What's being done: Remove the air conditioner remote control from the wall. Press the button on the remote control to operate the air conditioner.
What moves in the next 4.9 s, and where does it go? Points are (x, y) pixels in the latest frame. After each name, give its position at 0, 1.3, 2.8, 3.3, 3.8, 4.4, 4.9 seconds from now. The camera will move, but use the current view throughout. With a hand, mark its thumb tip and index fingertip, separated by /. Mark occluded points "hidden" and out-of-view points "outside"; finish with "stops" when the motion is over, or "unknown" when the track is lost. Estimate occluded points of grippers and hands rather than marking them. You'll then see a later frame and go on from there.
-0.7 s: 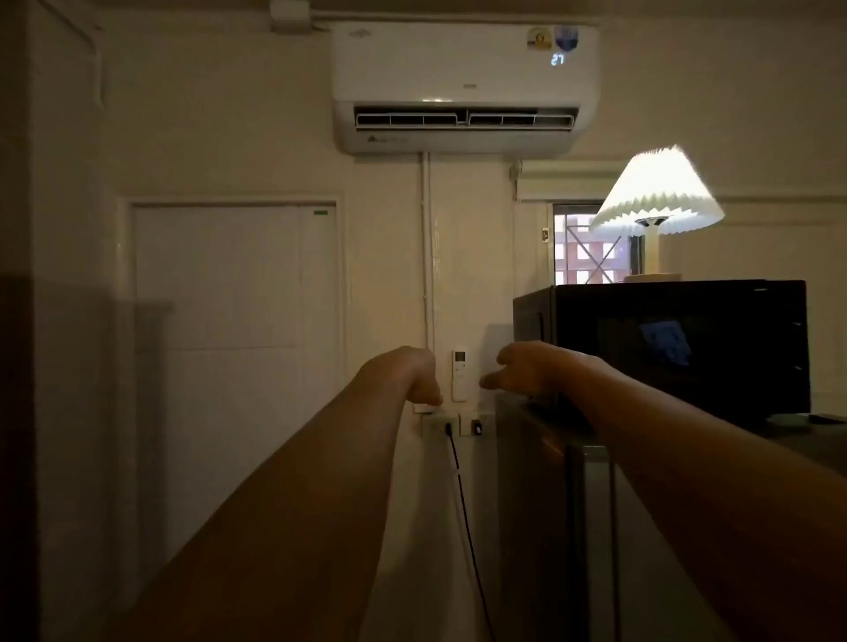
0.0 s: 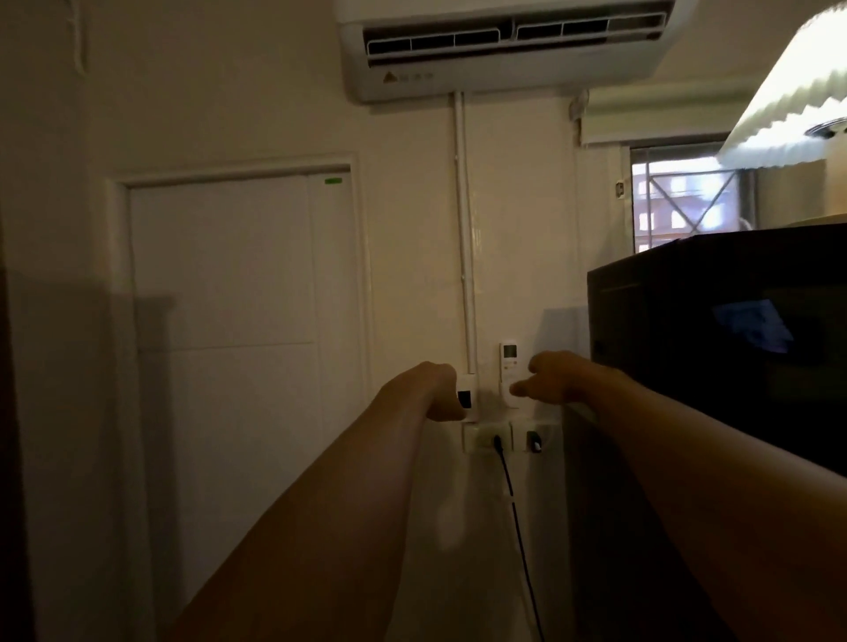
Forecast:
white air conditioner remote control: (511, 372) (500, 360) (505, 287) (523, 239) (547, 189) stops
left hand: (464, 410)/(448, 383) (497, 385)/(494, 384) (504, 295)/(505, 296) (519, 247)/(521, 243) (544, 200)/(541, 199) (549, 199)/(548, 193) (549, 197)/(547, 191)
right hand: (509, 386)/(530, 364) (486, 345)/(509, 351) (502, 262)/(513, 272) (530, 228)/(533, 228) (557, 177)/(557, 178) stops

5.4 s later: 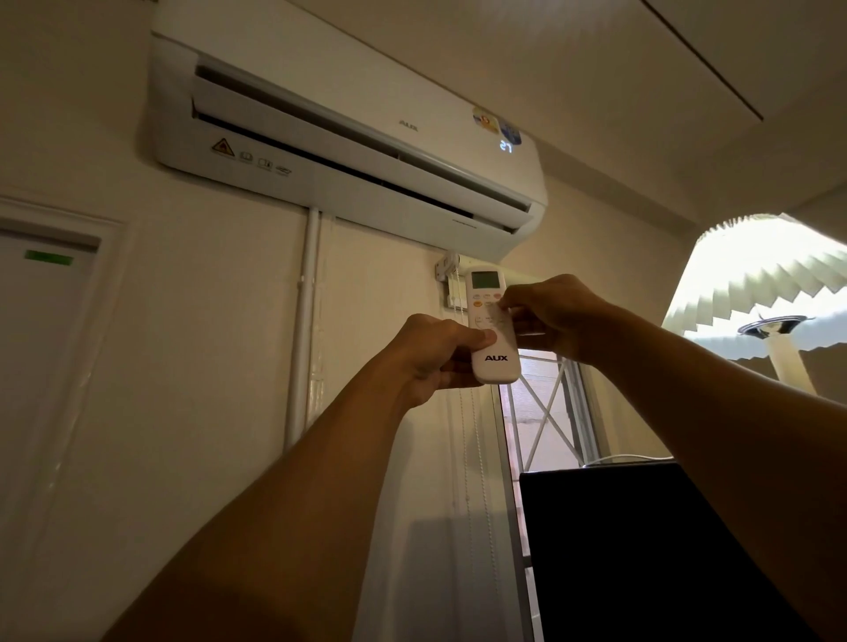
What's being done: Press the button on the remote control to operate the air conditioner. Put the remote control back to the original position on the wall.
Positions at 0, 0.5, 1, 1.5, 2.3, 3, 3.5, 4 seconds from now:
white air conditioner remote control: (492, 326) (484, 330) (456, 360) (400, 411) (362, 584) (360, 629) outside outside
left hand: (492, 337)/(485, 332) (483, 343)/(476, 336) (456, 381)/(447, 378) (396, 447)/(389, 436) (357, 630)/(350, 620) outside outside outside
right hand: (498, 301)/(500, 309) (491, 307)/(495, 313) (445, 326)/(462, 340) (375, 391)/(411, 383) (342, 576)/(374, 561) (338, 618)/(370, 606) (331, 639)/(367, 628) outside

